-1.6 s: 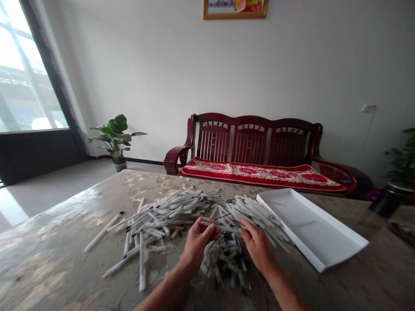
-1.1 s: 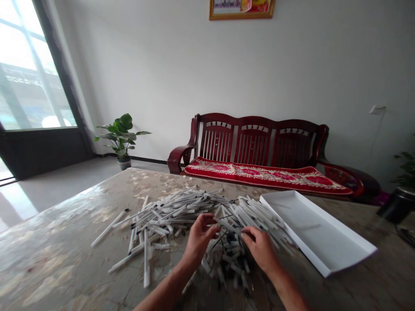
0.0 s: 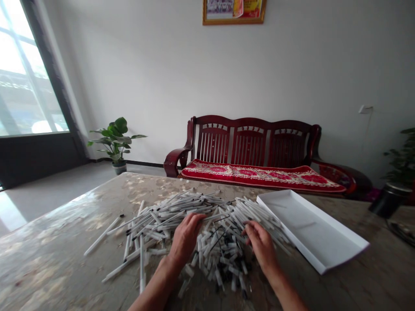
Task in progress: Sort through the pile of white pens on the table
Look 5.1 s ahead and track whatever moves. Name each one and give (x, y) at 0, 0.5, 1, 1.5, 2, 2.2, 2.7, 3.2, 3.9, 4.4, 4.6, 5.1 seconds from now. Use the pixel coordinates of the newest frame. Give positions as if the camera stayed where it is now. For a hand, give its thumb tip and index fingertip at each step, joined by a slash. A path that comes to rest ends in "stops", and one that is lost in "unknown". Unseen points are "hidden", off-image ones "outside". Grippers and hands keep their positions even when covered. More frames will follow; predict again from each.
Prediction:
white pen with dark tip: hidden (230, 230) (225, 232) (225, 228) (220, 228) (217, 228) (217, 227) (218, 226) (218, 226) (215, 226) (212, 224) (198, 216)
left hand: (199, 221)/(204, 217) (213, 232)/(218, 230) (210, 229)/(211, 233) (215, 230)/(217, 222) (215, 225)/(217, 226) (213, 223)/(214, 225) (212, 222)/(213, 224) (212, 222)/(213, 224) (212, 222)/(213, 224) (208, 219)/(209, 225) (205, 217)/(206, 222) (194, 211)/(194, 215)
right hand: (247, 225)/(242, 226) (245, 225)/(246, 240) (240, 234)/(237, 241) (245, 227)/(241, 235) (240, 228)/(235, 242) (235, 232)/(231, 239) (234, 232)/(231, 236) (236, 230)/(231, 234) (235, 231)/(231, 230) (234, 233)/(231, 233) (233, 237)/(230, 233) (242, 229)/(240, 235)

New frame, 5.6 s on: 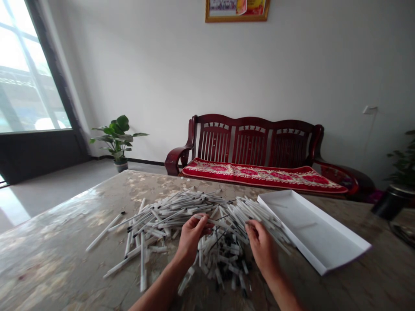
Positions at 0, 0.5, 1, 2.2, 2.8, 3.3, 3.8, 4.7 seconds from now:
white pen with dark tip: (209, 220) (199, 215) hidden hidden hidden hidden hidden hidden
left hand: (208, 216)/(207, 218) (201, 217)/(200, 216) (185, 223)/(186, 223) (226, 241)/(223, 240) (225, 238)/(223, 238) (223, 236)/(223, 237) (221, 236)/(222, 236) (207, 221)/(209, 220)
right hand: (246, 225)/(244, 222) (246, 226)/(243, 229) (253, 225)/(249, 219) (234, 231)/(234, 243) (233, 234)/(231, 237) (235, 234)/(232, 237) (248, 225)/(245, 224) (259, 221)/(259, 230)

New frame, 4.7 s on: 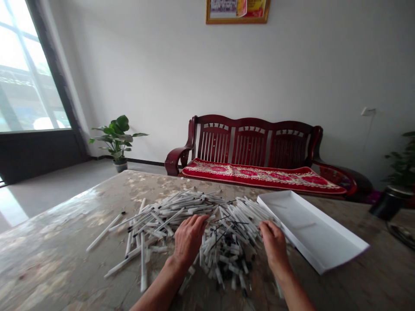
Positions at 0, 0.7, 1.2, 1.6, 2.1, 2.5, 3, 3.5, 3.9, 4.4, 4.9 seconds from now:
white pen with dark tip: hidden hidden hidden hidden hidden hidden hidden hidden (222, 228) (224, 234) (208, 221)
left hand: (207, 221)/(209, 220) (222, 236)/(221, 235) (219, 234)/(223, 234) (193, 218)/(197, 215) (186, 222)/(189, 217) (189, 222)/(191, 219) (191, 223)/(193, 222) (193, 220)/(195, 220) (215, 229)/(218, 230) (223, 235)/(221, 238) (206, 215)/(206, 214)
right hand: (259, 221)/(259, 230) (239, 228)/(240, 242) (258, 220)/(254, 222) (269, 220)/(269, 215) (260, 224)/(257, 218) (251, 228)/(245, 224) (245, 231)/(239, 228) (245, 230)/(238, 227) (231, 237)/(226, 229) (232, 235)/(229, 241) (239, 230)/(233, 231)

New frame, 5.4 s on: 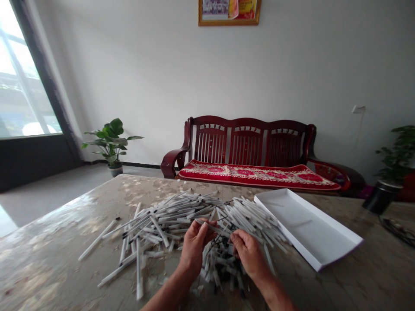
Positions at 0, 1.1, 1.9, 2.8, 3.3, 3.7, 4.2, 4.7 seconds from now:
white pen with dark tip: (213, 228) (215, 228) (213, 227) (206, 225) (193, 219) (199, 219) hidden hidden
left hand: (209, 222)/(206, 223) (213, 225)/(209, 227) (211, 223)/(207, 227) (203, 219)/(200, 225) (191, 214)/(190, 220) (197, 216)/(195, 219) (199, 222)/(199, 220) (194, 221)/(200, 221)
right hand: (231, 234)/(230, 246) (234, 229)/(231, 238) (232, 232)/(229, 235) (231, 236)/(229, 234) (247, 227)/(246, 231) (249, 227)/(246, 226) (231, 224)/(228, 225) (244, 225)/(245, 218)

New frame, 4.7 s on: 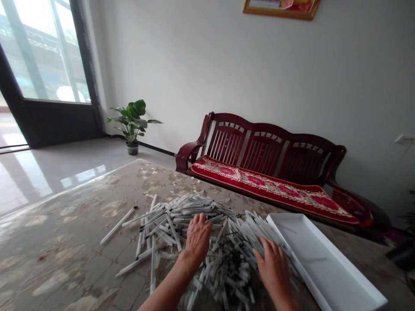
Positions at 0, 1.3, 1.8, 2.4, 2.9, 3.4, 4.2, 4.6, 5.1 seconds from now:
left hand: (207, 229)/(211, 229) (224, 254)/(221, 255) (226, 253)/(222, 253) (229, 254)/(224, 254) (228, 250)/(222, 251) (224, 248)/(222, 250) (230, 247)/(229, 249) (227, 248)/(225, 250) (226, 244)/(223, 247)
right hand: (256, 246)/(257, 238) (239, 246)/(239, 265) (239, 248)/(241, 265) (238, 251)/(238, 257) (238, 247)/(234, 248) (236, 245)/(234, 247) (243, 243)/(241, 255) (243, 245)/(240, 255) (245, 244)/(240, 248)

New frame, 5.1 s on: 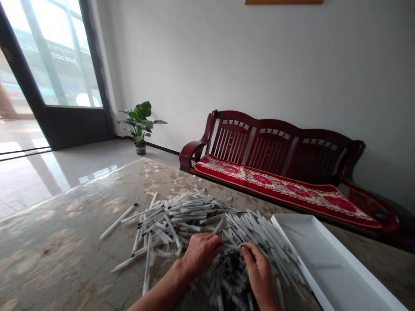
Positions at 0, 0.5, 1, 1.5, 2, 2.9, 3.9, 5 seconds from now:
left hand: (223, 245)/(220, 247) (224, 246)/(222, 248) (229, 258)/(229, 253) (220, 245)/(220, 246) (221, 238)/(216, 253) (222, 233)/(213, 249) (226, 233)/(225, 247) (224, 230)/(220, 242)
right hand: (243, 246)/(239, 250) (242, 247)/(236, 246) (243, 252)/(238, 255) (251, 243)/(249, 257) (250, 244)/(247, 246) (257, 247)/(251, 248) (254, 246)/(250, 254) (244, 252)/(239, 257)

